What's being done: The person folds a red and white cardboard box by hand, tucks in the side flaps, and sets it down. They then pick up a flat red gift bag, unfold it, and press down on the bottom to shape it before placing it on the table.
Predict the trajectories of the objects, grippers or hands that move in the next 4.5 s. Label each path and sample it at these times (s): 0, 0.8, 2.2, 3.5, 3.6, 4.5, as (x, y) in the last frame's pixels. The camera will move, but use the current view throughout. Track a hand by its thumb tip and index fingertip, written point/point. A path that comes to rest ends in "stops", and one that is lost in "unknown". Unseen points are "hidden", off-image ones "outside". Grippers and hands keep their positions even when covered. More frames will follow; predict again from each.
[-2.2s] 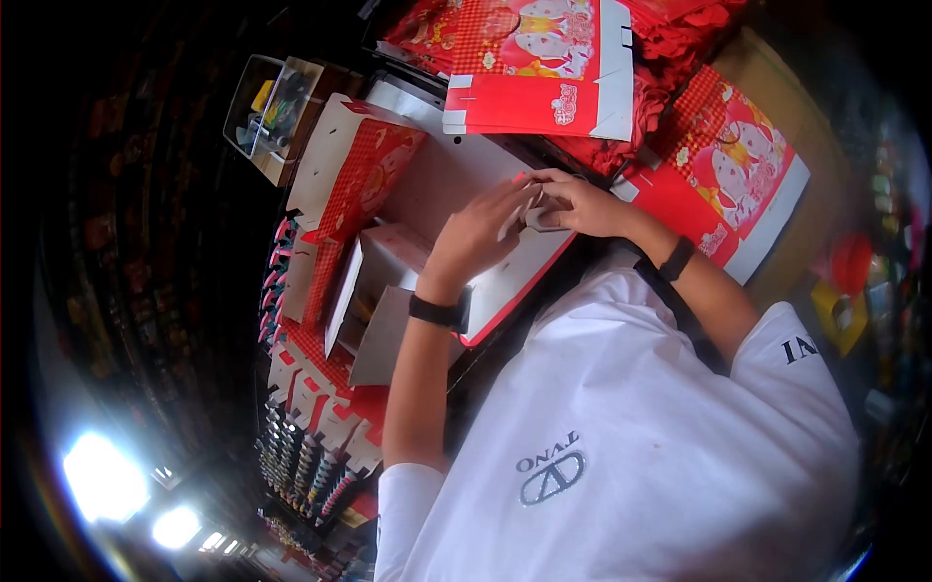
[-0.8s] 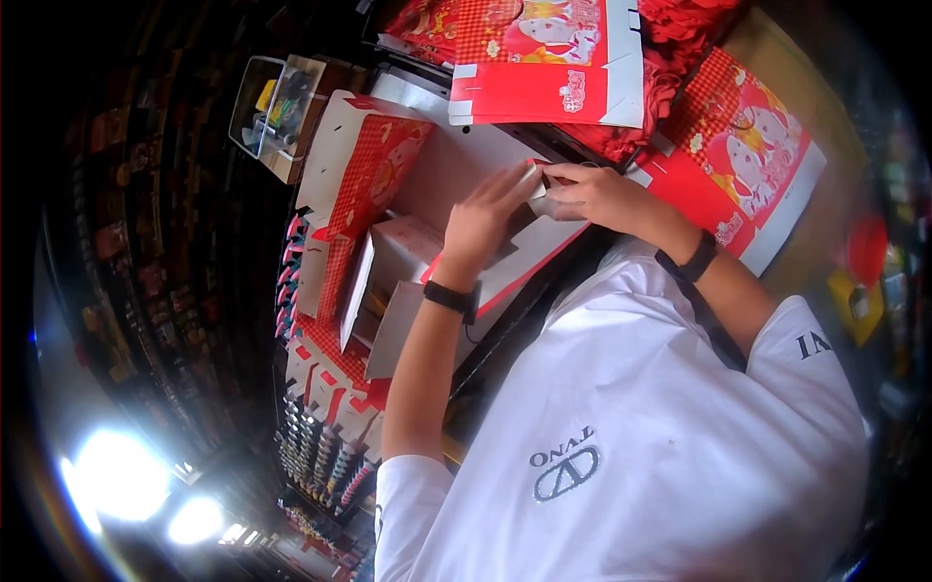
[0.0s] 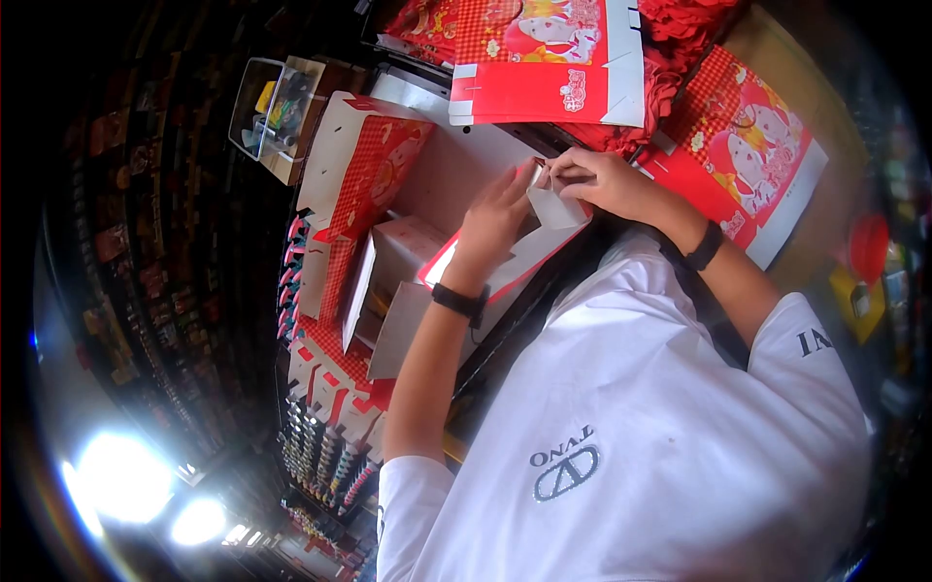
red and white cardboard gift box: (513, 237) (502, 244) (479, 273) stops
left hand: (527, 211)/(545, 177) (524, 237)/(515, 190) (459, 323)/(442, 304) (466, 308)/(446, 286) (465, 308)/(445, 285) (465, 312)/(437, 284)
right hand: (565, 197)/(554, 180) (546, 217)/(538, 197) (508, 218)/(507, 203) (461, 293)/(479, 281) stops

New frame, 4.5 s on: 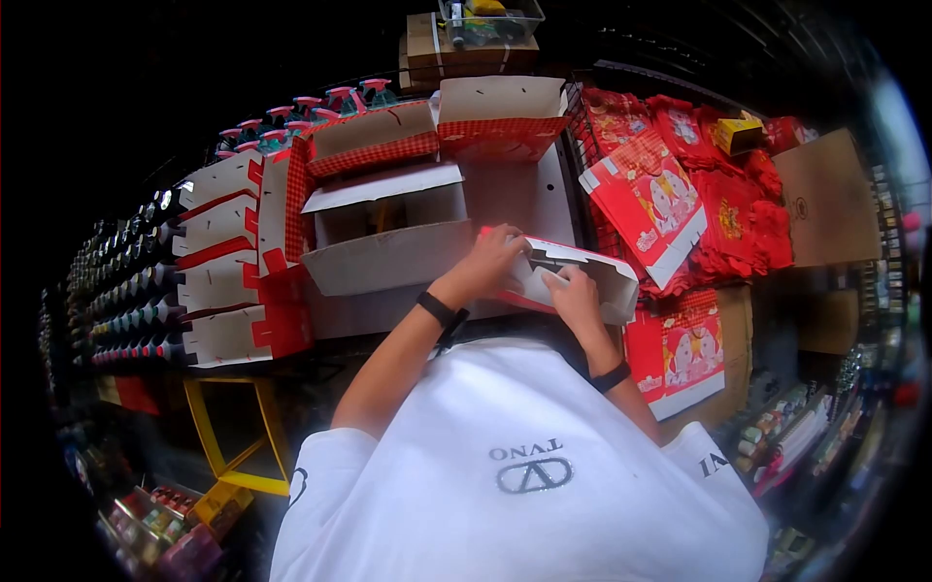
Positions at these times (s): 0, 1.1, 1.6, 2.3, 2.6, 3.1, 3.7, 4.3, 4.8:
left hand: (513, 290)/(525, 252) (515, 295)/(525, 237) (514, 295)/(532, 248) (524, 278)/(522, 239) (524, 278)/(521, 238) (523, 275)/(534, 248) (552, 292)/(542, 255) stops
right hand: (545, 274)/(557, 280) (546, 295)/(556, 295) (548, 307)/(555, 303) (537, 274)/(559, 277) (544, 272)/(563, 280) (546, 287)/(559, 281) (556, 286)/(567, 250) (566, 280)/(562, 247) (569, 283)/(561, 245)

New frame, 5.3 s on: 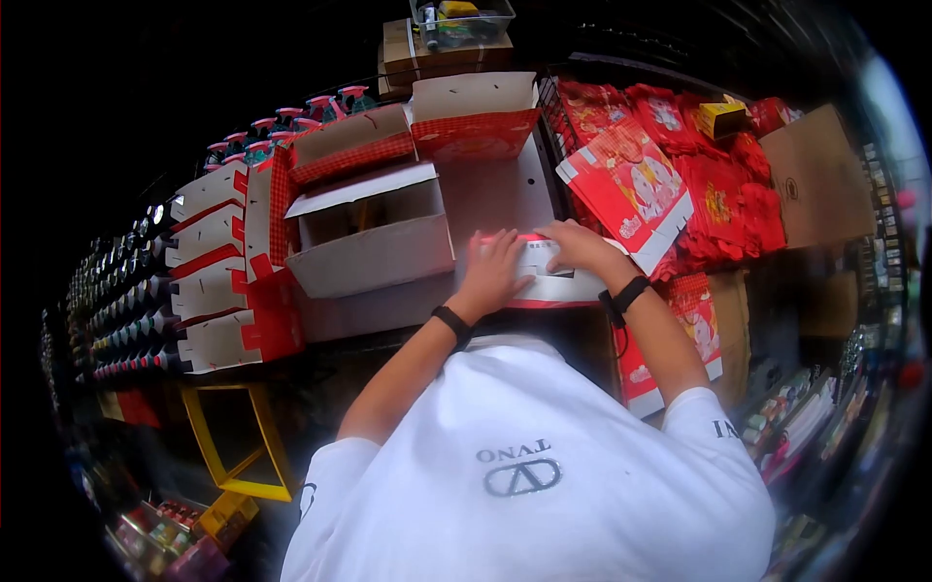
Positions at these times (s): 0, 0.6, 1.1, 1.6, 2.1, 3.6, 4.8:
left hand: (529, 279)/(520, 239) (549, 279)/(560, 246) (568, 270)/(580, 250) (569, 270)/(579, 250) (565, 271)/(574, 245) (550, 263)/(557, 222) (528, 269)/(537, 228)
right hand: (553, 271)/(537, 231) (614, 272)/(627, 263) (599, 277)/(620, 259) (597, 271)/(611, 259) (591, 271)/(606, 268) (577, 269)/(597, 263) (575, 267)/(599, 264)

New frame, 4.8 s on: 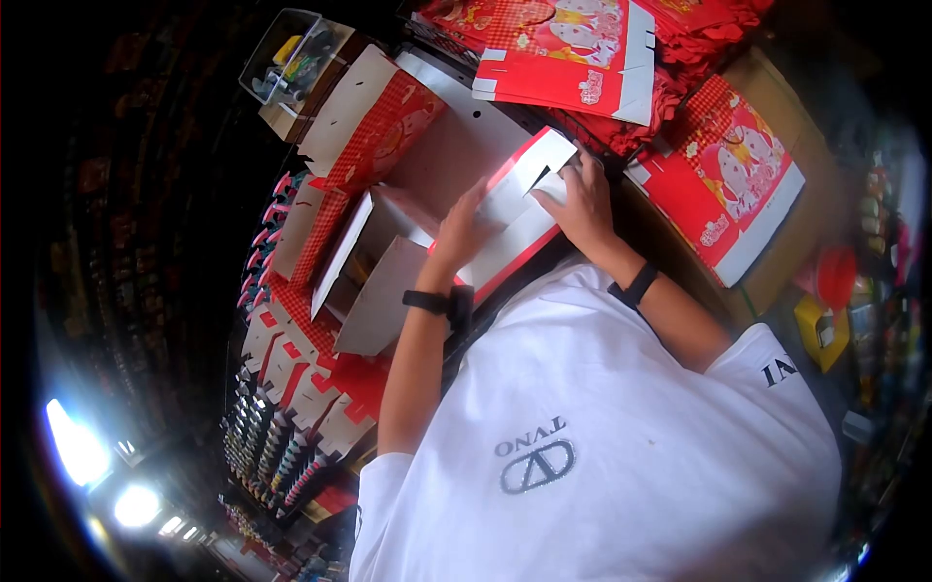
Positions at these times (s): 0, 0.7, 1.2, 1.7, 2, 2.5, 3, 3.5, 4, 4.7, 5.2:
red and white cardboard gift box: (508, 212) (513, 208) (517, 206) (518, 205) (519, 205) (518, 205) (518, 205) (519, 209) (516, 214) (526, 212) (531, 204)
left hand: (501, 224)/(481, 179) (537, 188)/(545, 153) (537, 180)/(555, 154) (537, 181)/(551, 158) (544, 187)/(540, 170) (563, 202)/(544, 170) (559, 197)/(543, 170) (529, 221)/(506, 178) (533, 222)/(507, 179) (548, 222)/(506, 174) (559, 198)/(530, 156)
right hand: (538, 193)/(561, 171) (551, 205)/(559, 174) (561, 201)/(564, 176) (557, 160)/(570, 155) (557, 160)/(575, 155) (558, 162)/(574, 152) (557, 160)/(572, 143) (545, 183)/(570, 139) (537, 198)/(561, 136) (547, 196)/(577, 131) (575, 185)/(577, 130)

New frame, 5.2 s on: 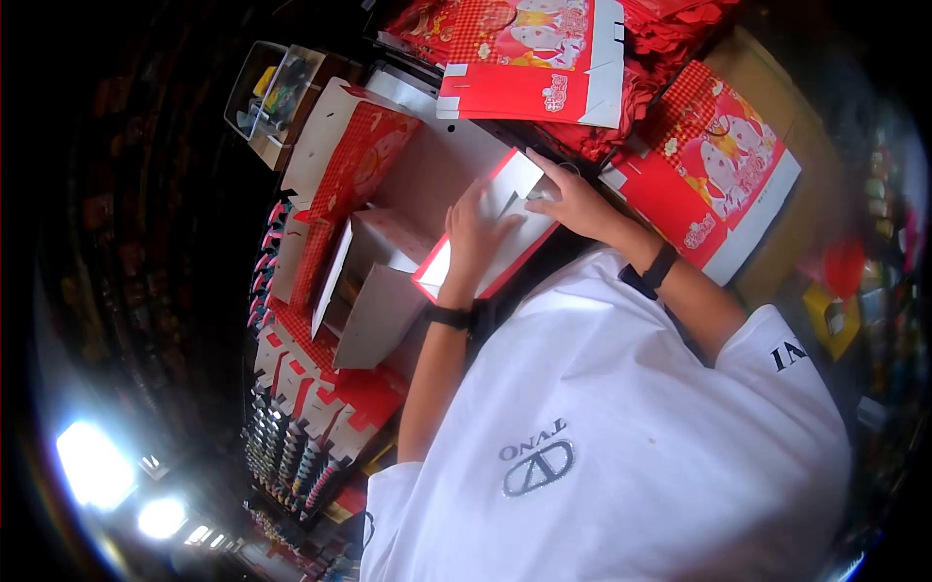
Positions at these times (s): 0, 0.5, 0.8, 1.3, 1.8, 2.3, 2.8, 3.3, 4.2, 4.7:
left hand: (518, 220)/(486, 181) (525, 198)/(512, 168) (525, 197)/(507, 166) (516, 193)/(510, 168) (509, 193)/(511, 175) (512, 193)/(517, 177) (514, 184)/(508, 163) (513, 184)/(500, 171) (516, 194)/(500, 174) (489, 261)/(455, 224)
right hand: (529, 208)/(528, 150) (532, 198)/(539, 158) (539, 196)/(539, 165) (536, 195)/(527, 161) (539, 192)/(521, 165) (541, 194)/(526, 177) (541, 193)/(526, 175) (526, 188)/(524, 169) (528, 182)/(532, 152) (514, 199)/(508, 154)

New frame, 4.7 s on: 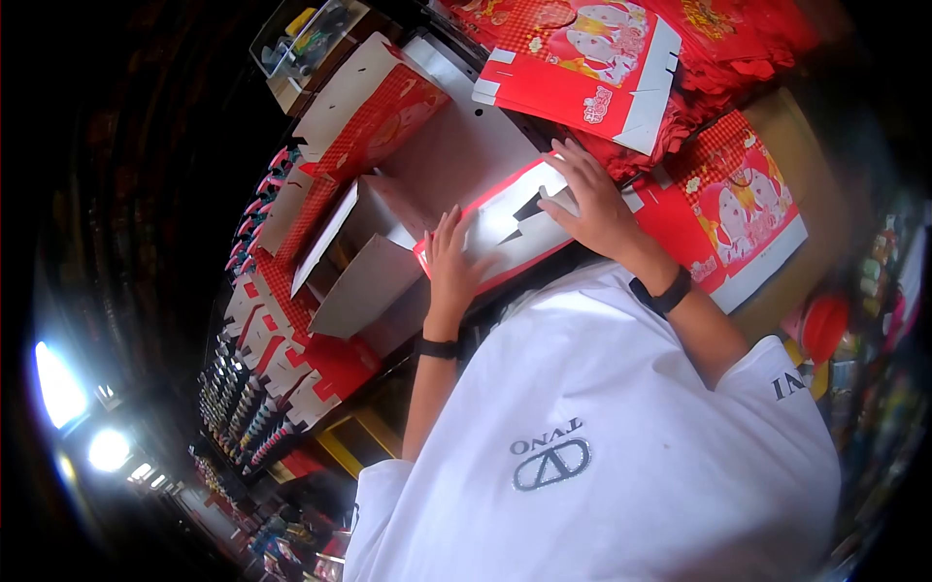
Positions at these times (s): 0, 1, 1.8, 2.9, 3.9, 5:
red and white cardboard gift box: (502, 227) (494, 235) (498, 236) (443, 206) (443, 213) (421, 221)
left hand: (498, 256)/(472, 212) (518, 238)/(511, 202) (499, 250)/(455, 206) (433, 194)/(410, 188) (440, 207)/(400, 202) (401, 203)/(357, 193)
right hand: (543, 203)/(548, 157) (525, 211)/(526, 173) (544, 219)/(611, 187) (430, 173)/(442, 142) (428, 187)/(431, 141) (384, 183)/(400, 130)

